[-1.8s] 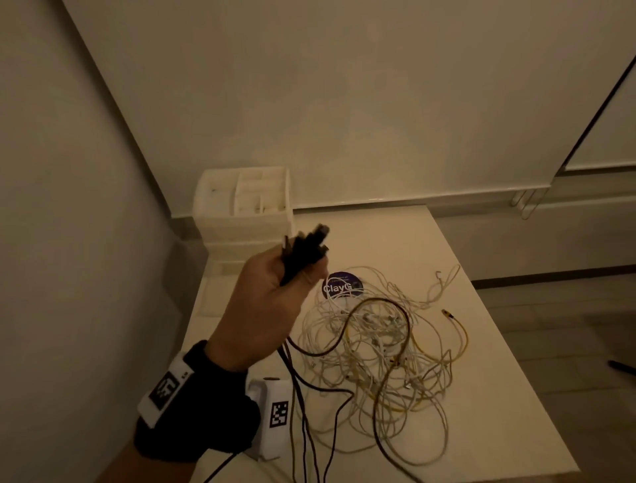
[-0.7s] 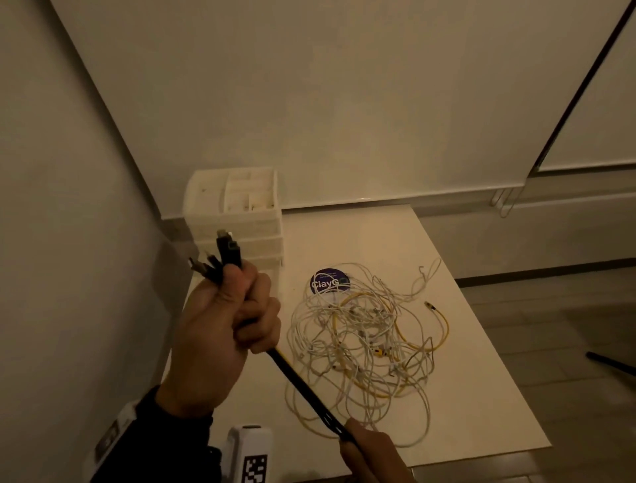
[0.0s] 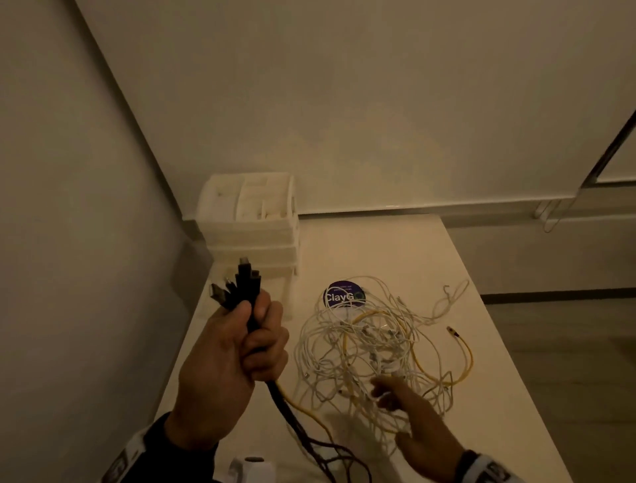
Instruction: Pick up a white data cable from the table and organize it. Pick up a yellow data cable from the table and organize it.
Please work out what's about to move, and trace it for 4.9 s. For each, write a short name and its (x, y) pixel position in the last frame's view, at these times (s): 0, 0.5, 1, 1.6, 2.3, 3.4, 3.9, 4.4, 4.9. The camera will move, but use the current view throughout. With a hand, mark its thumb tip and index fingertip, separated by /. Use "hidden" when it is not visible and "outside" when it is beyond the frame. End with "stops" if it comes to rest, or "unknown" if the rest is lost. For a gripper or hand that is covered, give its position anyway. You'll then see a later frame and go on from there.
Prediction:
bundle of mostly black data cables: (272, 386) (277, 351) (321, 327) (320, 368) (256, 338) (252, 318) (248, 377) (280, 429) (275, 455)
white data cable with wide USB plug: hidden (389, 331) (435, 308) (353, 320) (317, 303) (332, 305) (369, 455) outside (280, 466)
left hand: (256, 310)/(257, 327) (258, 275)/(262, 302) (329, 247)/(326, 269) (347, 272)/(357, 282) (238, 228)/(253, 265) (257, 211)/(261, 205) (283, 275)/(294, 265) (322, 329)/(298, 366) (280, 350)/(260, 407)
right hand: (390, 429)/(367, 392) (380, 346)/(379, 334) (433, 275)/(419, 269) (347, 313)/(342, 305) (365, 311)/(364, 330) (386, 376)/(383, 408) unknown

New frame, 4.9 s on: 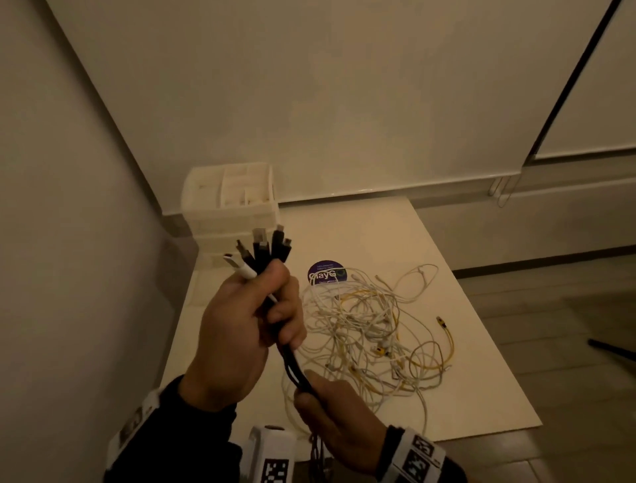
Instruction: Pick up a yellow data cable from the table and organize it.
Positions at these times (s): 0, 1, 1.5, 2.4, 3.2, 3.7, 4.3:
bundle of mostly black data cables: (287, 357) (300, 377) (335, 345) (342, 301) (319, 304) (290, 275) (296, 305)
white data cable with wide USB plug: (292, 364) (328, 391) (360, 359) (360, 315) hidden hidden hidden
yellow data cable: (417, 367) (417, 367) (417, 367) (420, 367) (342, 273) (323, 289) (349, 239)
left hand: (287, 266)/(275, 309) (330, 290)/(295, 323) (348, 283)/(307, 314) (347, 239)/(314, 273) (341, 225)/(331, 242) (268, 190)/(276, 215) (337, 219)/(334, 202)
right hand: (296, 391)/(302, 406) (364, 444)/(353, 409) (388, 418)/(373, 399) (443, 340)/(446, 341) (344, 260)/(328, 241) (341, 306)/(339, 320) (338, 220)/(342, 233)

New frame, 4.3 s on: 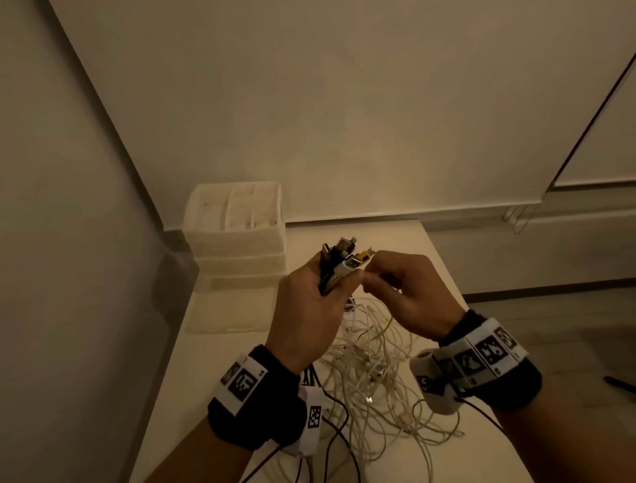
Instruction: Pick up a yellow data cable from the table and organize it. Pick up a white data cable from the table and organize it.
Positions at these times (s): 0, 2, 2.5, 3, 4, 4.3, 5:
bundle of mostly black data cables: (310, 373) (294, 397) (320, 442) (295, 446) (351, 440) (341, 426) (364, 396)
yellow data cable: (373, 294) (394, 375) outside outside outside (393, 471) (391, 418)
white data cable: hidden hidden hidden hidden (426, 442) (406, 434) (383, 381)
left hand: (360, 271)/(357, 251) (347, 296)/(344, 298) (365, 343)/(343, 372) (297, 366)/(283, 402) (350, 337)/(331, 374) (327, 311)/(325, 362) (390, 301)/(383, 308)

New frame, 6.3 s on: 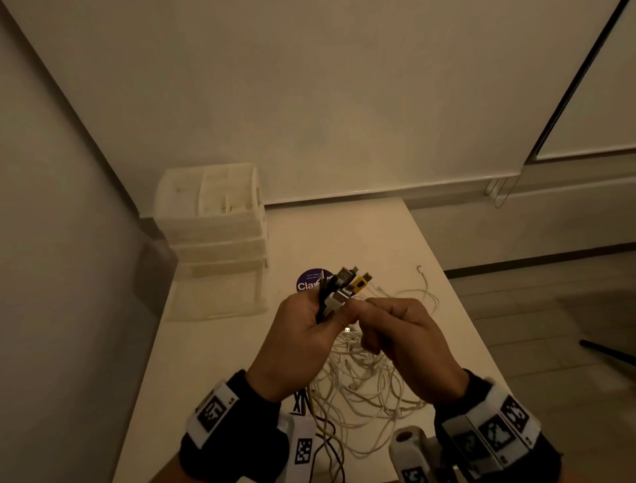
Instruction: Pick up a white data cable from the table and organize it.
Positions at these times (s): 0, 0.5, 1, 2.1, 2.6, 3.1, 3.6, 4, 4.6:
bundle of mostly black data cables: (300, 400) (233, 333) (261, 394) (209, 355) (194, 409) (242, 464) (227, 443) (211, 449) (208, 428)
yellow data cable: (310, 403) (270, 370) (280, 396) (246, 384) (215, 452) outside (251, 480) (225, 475) (233, 469)
white data cable: (358, 329) (302, 304) (342, 304) (287, 304) (230, 475) outside outside (239, 482) hidden
white data cable: hidden hidden hidden hidden hidden hidden hidden (280, 445) (317, 407)
left hand: (354, 300)/(360, 314) (209, 222)/(221, 258) (315, 290)/(321, 278) (168, 243)/(191, 276) (214, 290)/(241, 306) (285, 347)/(269, 389) (172, 352)/(174, 395) (171, 365)/(166, 398) (187, 315)/(179, 354)
right hand: (356, 306)/(372, 341) (355, 347)/(363, 379) (351, 318)/(383, 330) (347, 345)/(353, 368) unknown

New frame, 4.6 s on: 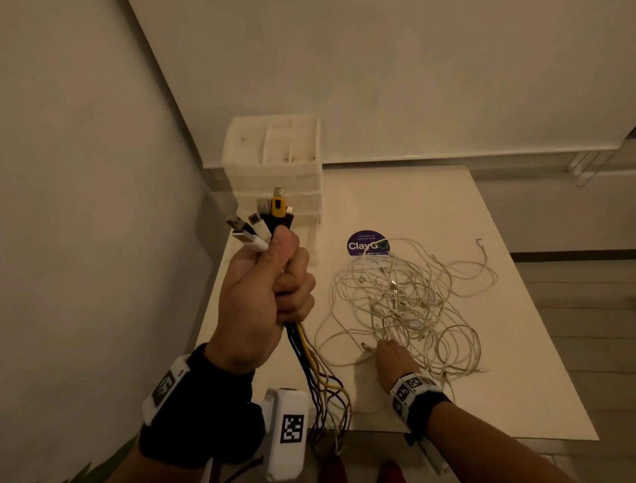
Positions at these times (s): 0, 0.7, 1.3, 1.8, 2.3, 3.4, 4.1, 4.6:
bundle of mostly black data cables: (296, 334) (326, 309) (351, 286) (365, 298) (315, 241) (326, 267) (355, 300) (386, 289)
yellow data cable: (318, 370) (342, 341) (363, 315) (377, 320) (347, 280) (342, 286) (370, 290) (391, 293)
white data cable: (373, 349) (411, 281) (426, 243) (414, 266) (371, 239) (380, 203) (441, 221) (449, 218)
left hand: (284, 230)/(270, 269) (326, 201)/(316, 246) (359, 186)/(344, 231) (373, 180)/(378, 226) (260, 113)/(284, 174) (314, 154)/(323, 182) (403, 215)/(411, 211) (413, 184)/(413, 201)
right hand: (382, 361)/(380, 348) (415, 279)/(411, 287) (434, 190)/(424, 190) (384, 238)/(378, 242) (379, 284)/(377, 300) (404, 258)/(401, 276) (406, 234)/(399, 247) (410, 267)/(404, 274)

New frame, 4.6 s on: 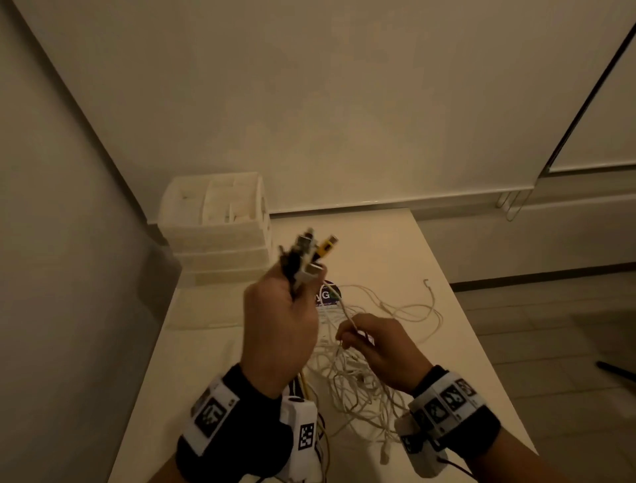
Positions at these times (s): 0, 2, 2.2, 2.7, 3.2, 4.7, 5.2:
bundle of mostly black data cables: (298, 381) hidden hidden (272, 454) (280, 418) (317, 412) (311, 427)
yellow data cable: (303, 386) hidden hidden outside (292, 462) (330, 436) (323, 441)
white data cable: (344, 311) hidden hidden outside (307, 470) hidden hidden
white data cable: hidden (379, 464) (379, 464) (379, 464) (379, 464) (360, 395) (317, 379)

